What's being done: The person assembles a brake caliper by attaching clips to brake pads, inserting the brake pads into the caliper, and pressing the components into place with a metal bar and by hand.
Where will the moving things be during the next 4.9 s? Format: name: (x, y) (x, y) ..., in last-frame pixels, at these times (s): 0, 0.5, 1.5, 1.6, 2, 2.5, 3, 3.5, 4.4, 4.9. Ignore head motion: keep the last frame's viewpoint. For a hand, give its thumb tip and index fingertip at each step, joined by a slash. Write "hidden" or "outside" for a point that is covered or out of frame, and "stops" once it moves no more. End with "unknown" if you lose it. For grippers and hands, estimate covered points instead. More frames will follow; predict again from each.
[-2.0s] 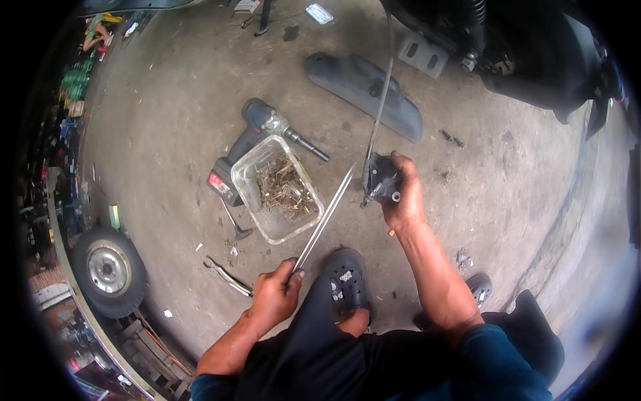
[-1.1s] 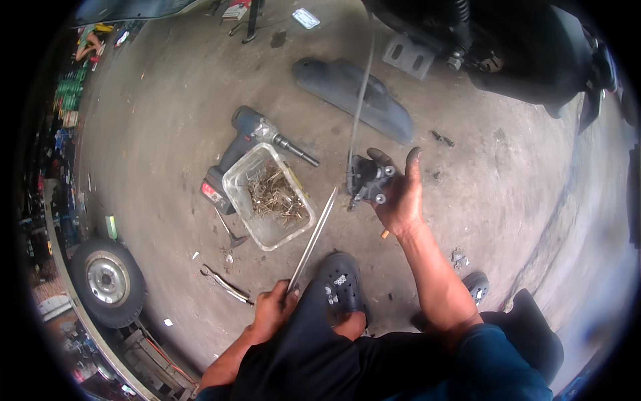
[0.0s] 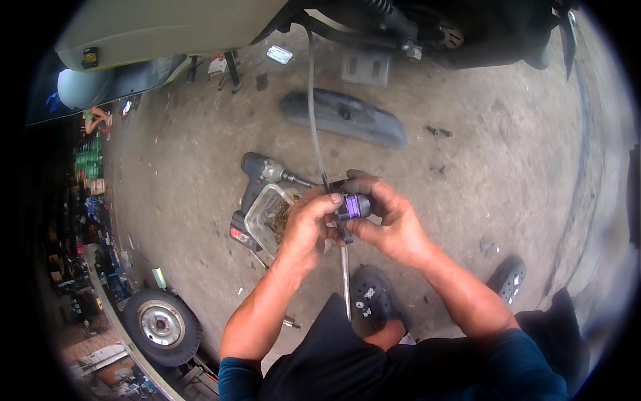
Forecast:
black brake caliper: (350, 207) (344, 205) (344, 209) (339, 210) (345, 215) (347, 210) (319, 194) (346, 203) (339, 152) (328, 152)
left hand: (333, 195)/(346, 192) (348, 218)/(335, 182) (339, 229)/(335, 186) (336, 231)/(334, 188) (347, 242)/(339, 190) (350, 233)/(342, 187) (295, 193)/(317, 187) (365, 228)/(335, 194) (322, 174)/(312, 116) (266, 120)/(314, 96)
right hand: (353, 226)/(348, 188) (349, 220)/(347, 189) (346, 223)/(351, 197) (345, 227)/(350, 197) (360, 205)/(352, 191) (358, 203)/(353, 185) (344, 165)/(333, 162) (344, 211)/(358, 186) (372, 81)/(342, 94) (302, 81)/(280, 107)

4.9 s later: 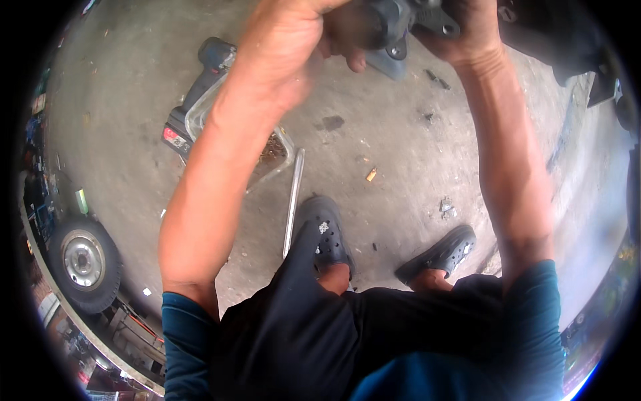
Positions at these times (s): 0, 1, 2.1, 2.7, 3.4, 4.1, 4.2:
black brake caliper: (396, 22) (486, 19) (471, 33) (435, 19) (427, 22) (422, 28) (416, 28)
left hand: outside (300, 231)/(289, 217) (302, 224)/(292, 218) (292, 226)/(282, 220) (329, 213)/(328, 201) (315, 194)/(308, 192) (317, 190)/(310, 189)

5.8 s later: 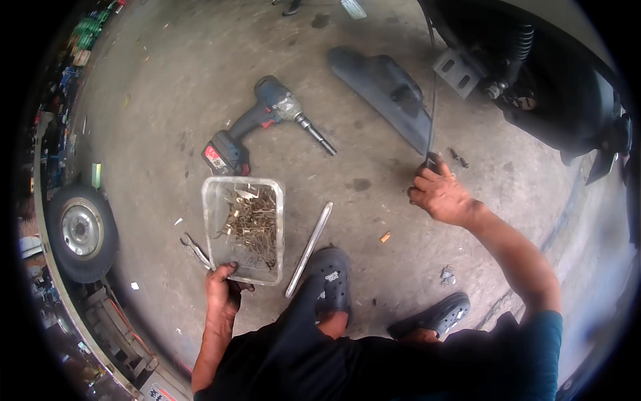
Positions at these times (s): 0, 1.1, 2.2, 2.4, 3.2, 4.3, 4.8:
black brake caliper: (429, 166) (436, 170) (417, 174) (417, 174) (417, 174) (399, 180) (381, 139)
clear plastic tub of small hardware: (243, 229) (222, 236) stops
small metal clip: hidden hidden hidden (301, 165) (356, 213) hidden hidden
left hand: (231, 263)/(237, 255) (262, 191)/(259, 181) (292, 170)/(286, 165) (303, 164)/(297, 160) (351, 214)/(352, 217) (343, 188)/(346, 192) (340, 146)/(337, 140)
right hand: (421, 201)/(417, 196) (433, 200)/(424, 197) (380, 297)/(375, 288) (372, 286)/(368, 276) (365, 220)/(366, 210) (405, 186)/(415, 160) (417, 121)/(383, 120)

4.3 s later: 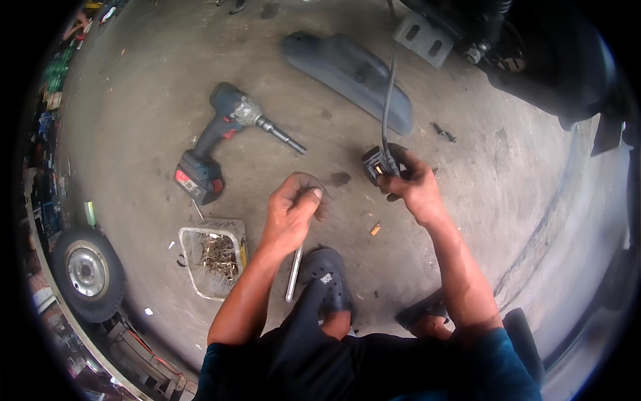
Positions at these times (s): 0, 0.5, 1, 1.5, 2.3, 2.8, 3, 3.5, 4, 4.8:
black brake caliper: (382, 166) (344, 135) (331, 139) (330, 144) stops
small metal clip: hidden hidden (307, 167) (310, 181) (309, 179) (307, 178) (307, 177) (305, 184) (310, 177) (309, 175)
left hand: (317, 191)/(322, 193) (287, 162)/(282, 155) (302, 174)/(296, 165) (306, 190)/(301, 181) (310, 188)/(306, 184) (308, 186)/(307, 184) (308, 182)/(306, 181) (309, 190)/(306, 187) (310, 182)/(311, 181) (309, 179)/(312, 180)
right hand: (388, 175)/(395, 143) (379, 110)/(342, 112) (339, 116)/(322, 119) (337, 136)/(327, 124) (329, 147)/(327, 121) (325, 151)/(332, 111) (324, 151)/(332, 111) (329, 148)/(335, 111) (326, 152)/(334, 110) (325, 153)/(333, 112)

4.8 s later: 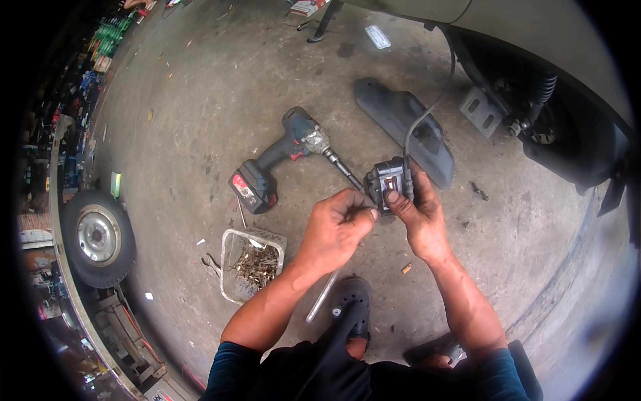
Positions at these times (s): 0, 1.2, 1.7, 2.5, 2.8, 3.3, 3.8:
black brake caliper: (390, 185) (403, 190) (416, 190) (468, 197) (484, 183) (487, 149) (486, 147)
left hand: (371, 211)/(373, 212) (391, 175)/(396, 173) (401, 163)/(405, 158) (441, 178)/(444, 171) (444, 167)/(449, 162) (384, 157)/(392, 146) (405, 179)/(420, 170)
right hand: (391, 192)/(398, 159) (407, 175)/(396, 166) (431, 171)/(408, 164) (449, 235)/(485, 155) (515, 231)/(469, 135) (526, 142)/(478, 121) (510, 134)/(474, 126)

